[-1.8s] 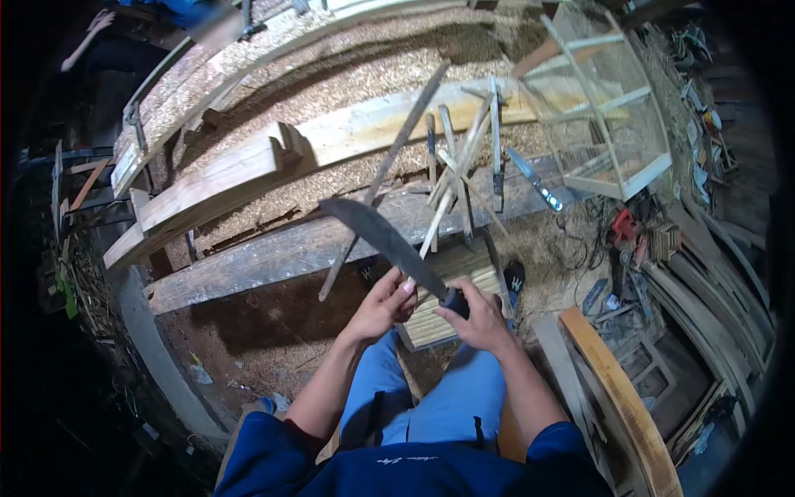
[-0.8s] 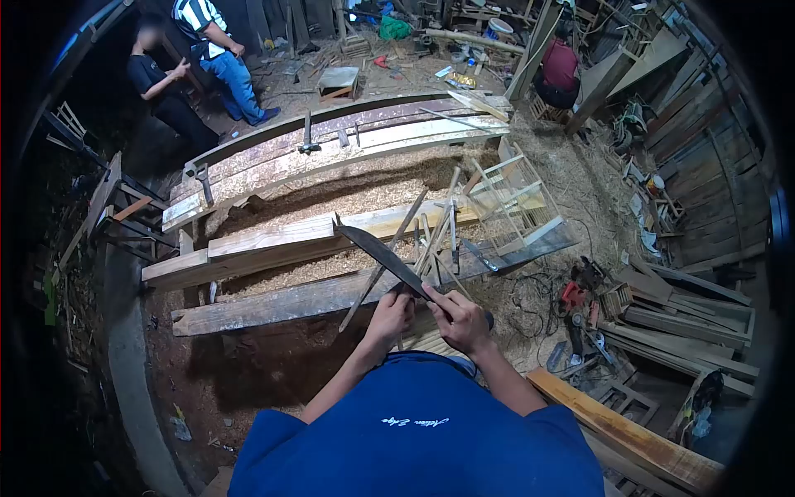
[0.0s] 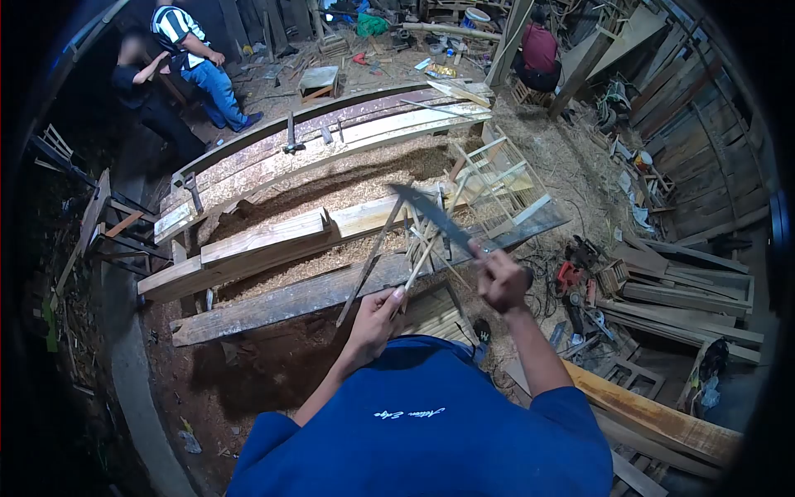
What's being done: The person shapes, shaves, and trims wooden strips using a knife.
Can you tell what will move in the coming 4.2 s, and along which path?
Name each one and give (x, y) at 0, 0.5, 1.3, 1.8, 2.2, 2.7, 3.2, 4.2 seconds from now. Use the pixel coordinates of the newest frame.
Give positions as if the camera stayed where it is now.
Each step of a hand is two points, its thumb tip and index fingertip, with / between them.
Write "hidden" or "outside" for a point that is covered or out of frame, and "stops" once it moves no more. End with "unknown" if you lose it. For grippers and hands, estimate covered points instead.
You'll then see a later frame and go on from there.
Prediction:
large machete knife with dark handle: (453, 232) (403, 277) (413, 268) (475, 220) (420, 249) (461, 216) (459, 237) (406, 273)
thin wooden strip: (429, 248) (426, 242) (421, 239) (419, 223) (429, 216) (434, 234) (427, 242) (429, 223)
left hand: (399, 290)/(403, 310) (401, 290)/(415, 293) (397, 288)/(405, 303) (385, 283)/(400, 302) (397, 277)/(413, 284) (396, 291)/(409, 302) (388, 297)/(401, 307) (402, 286)/(411, 297)
right hand: (479, 265)/(475, 240) (437, 305)/(425, 282) (449, 292)/(435, 269) (486, 242)/(487, 233) (460, 287)/(448, 265) (480, 266)/(468, 233) (501, 266)/(485, 240) (438, 305)/(429, 278)

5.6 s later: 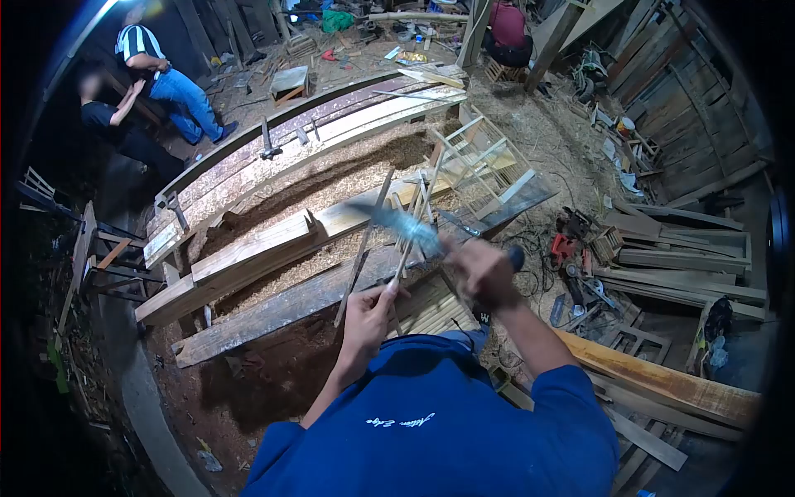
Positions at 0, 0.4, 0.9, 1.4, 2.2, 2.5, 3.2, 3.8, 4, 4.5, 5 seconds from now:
large machete knife with dark handle: (426, 234) (437, 226) (441, 229) (472, 200) (403, 250) (460, 192) (402, 263) (474, 191) (436, 234) (402, 265) (410, 254)
thin wooden strip: (414, 232) (411, 243) (417, 246) (404, 231) (413, 222) (408, 246) (415, 226) (394, 224) (395, 232) (407, 226) (405, 235)
left hand: (393, 283)/(407, 297) (391, 287)/(406, 303) (389, 301)/(402, 322) (375, 288)/(395, 312) (388, 281)/(402, 292) (383, 294)/(400, 309) (388, 282)/(403, 302) (375, 284)/(388, 304) (381, 282)/(392, 296) (388, 282)/(400, 284) (385, 289)/(403, 290)
right hand: (455, 255)/(445, 229) (461, 254)/(448, 229) (474, 245)/(459, 226) (488, 223)/(481, 222) (432, 277)/(424, 250) (475, 220)/(469, 203) (434, 284)/(424, 257) (484, 221)/(485, 205) (458, 260)/(453, 237) (433, 288)/(423, 263) (446, 268)/(434, 249)

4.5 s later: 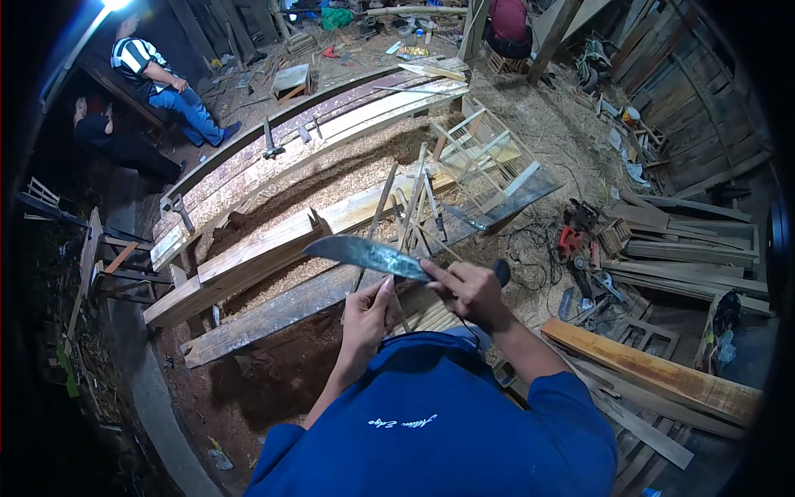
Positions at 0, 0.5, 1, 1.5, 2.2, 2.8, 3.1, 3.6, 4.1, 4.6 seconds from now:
large machete knife with dark handle: (401, 263) (409, 253) (458, 212) (422, 218) (417, 233) (396, 250) (398, 254) stops
thin wooden strip: (406, 224) (404, 233) (366, 252) (335, 250) (372, 248) (375, 256) (376, 257) (379, 259) (377, 259) (387, 260)
left hand: (388, 281)/(401, 282) (385, 288)/(404, 288) (365, 291)/(362, 266) (337, 257)/(346, 258) (371, 247)/(371, 246) (378, 255)/(377, 253) (377, 255)/(376, 253) (378, 259)/(377, 256) (378, 258)/(376, 255) (388, 259)/(390, 257)
right hand: (434, 286)/(423, 261) (447, 266)/(433, 247) (466, 234)/(463, 243) (431, 235)/(428, 253) (428, 245)/(425, 253) (412, 269)/(407, 259) (413, 274)/(407, 260) stops

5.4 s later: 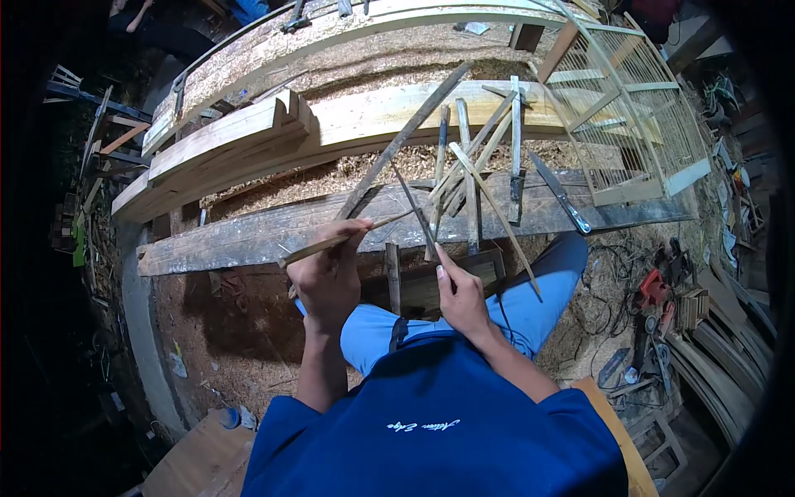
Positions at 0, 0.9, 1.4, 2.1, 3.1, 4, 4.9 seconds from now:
large machete knife with dark handle: (426, 230) (371, 234) (416, 243) (415, 242) (404, 235) (412, 232) (377, 236)
thin wooden strip: (350, 235) (340, 246) (338, 255) (342, 252) (339, 238) (334, 238) (325, 234)
left hand: (359, 230)/(360, 224) (342, 241)/(345, 236) (345, 253)/(346, 252) (345, 253)/(351, 249) (349, 236)/(344, 232) (334, 238)/(331, 232) (345, 229)/(332, 228)
right hand: (441, 269)/(439, 245) (406, 289)/(397, 254) (433, 283)/(430, 261) (433, 280)/(431, 257) (424, 279)/(421, 253) (431, 271)/(429, 253) (407, 289)/(397, 255)

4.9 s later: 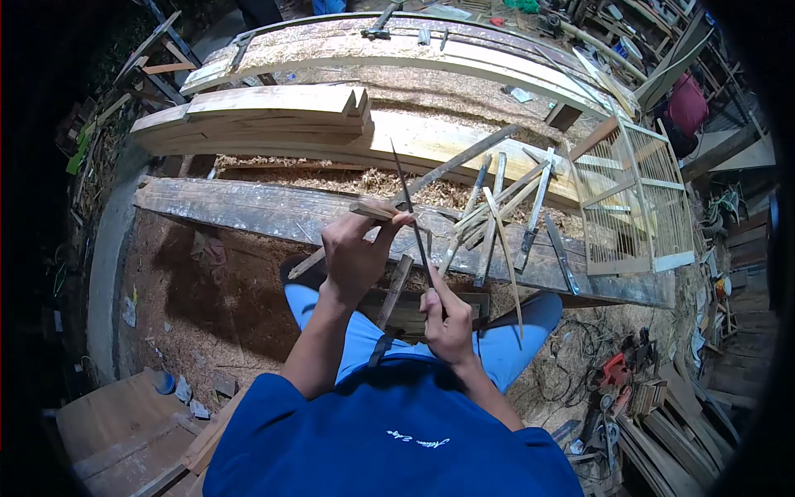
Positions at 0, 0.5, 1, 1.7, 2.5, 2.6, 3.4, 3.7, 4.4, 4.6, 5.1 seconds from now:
large machete knife with dark handle: (419, 239) (427, 248) (425, 246) (435, 250) (433, 256) (435, 248) (428, 244) (450, 245) (527, 212) (528, 207) (554, 221)
thin wooden strip: (388, 216) (381, 219) (387, 216) (385, 212) (388, 235) (395, 235) (393, 239) (365, 232) (370, 224) (371, 226) (394, 221)
left hand: (406, 219)/(396, 213) (396, 219)/(390, 214) (402, 215)/(396, 210) (375, 210)/(361, 173) (308, 254)/(363, 256) (313, 257)/(367, 256) (301, 267)/(357, 263) (261, 241)/(320, 249) (238, 212)/(268, 227) (242, 212)/(270, 228) (263, 206)/(292, 208)
right hand: (430, 293)/(431, 260) (432, 293)/(433, 273) (433, 291)/(435, 267) (439, 288)/(442, 268) (433, 284)/(436, 262) (438, 285)/(441, 263) (434, 287)/(435, 267) (444, 285)/(447, 274) (498, 238)/(497, 244) (496, 236)/(495, 242) (524, 237)/(522, 236)

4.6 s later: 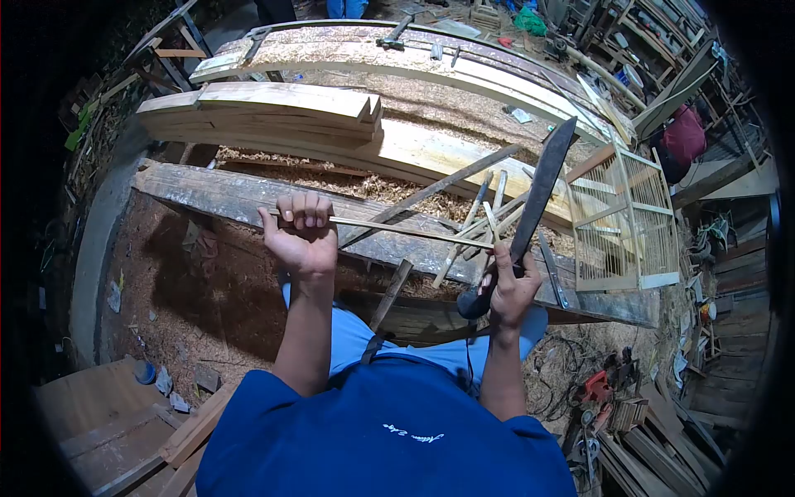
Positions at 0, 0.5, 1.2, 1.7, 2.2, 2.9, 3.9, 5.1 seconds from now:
large machete knife with dark handle: (529, 221) (551, 236) (541, 234) (456, 256) (426, 262) (422, 248) (434, 252) (436, 253)
thin wooden strip: (385, 227) (407, 225) (404, 229) (373, 222) (400, 231) (404, 232) (403, 230) (412, 217)
left hand: (257, 202)/(286, 220) (281, 199)/(309, 203) (305, 205)/(313, 194) (311, 209)/(316, 201) (368, 222)/(368, 220) (371, 225)/(377, 218) (376, 225)/(385, 220) (394, 210)/(387, 201)
right hand: (498, 246)/(496, 252) (523, 249)/(521, 248) (513, 253)/(512, 248) (442, 290)/(441, 281) (429, 294)/(432, 272) (438, 299)/(437, 275) (436, 296)/(439, 278) (434, 287)/(437, 274)

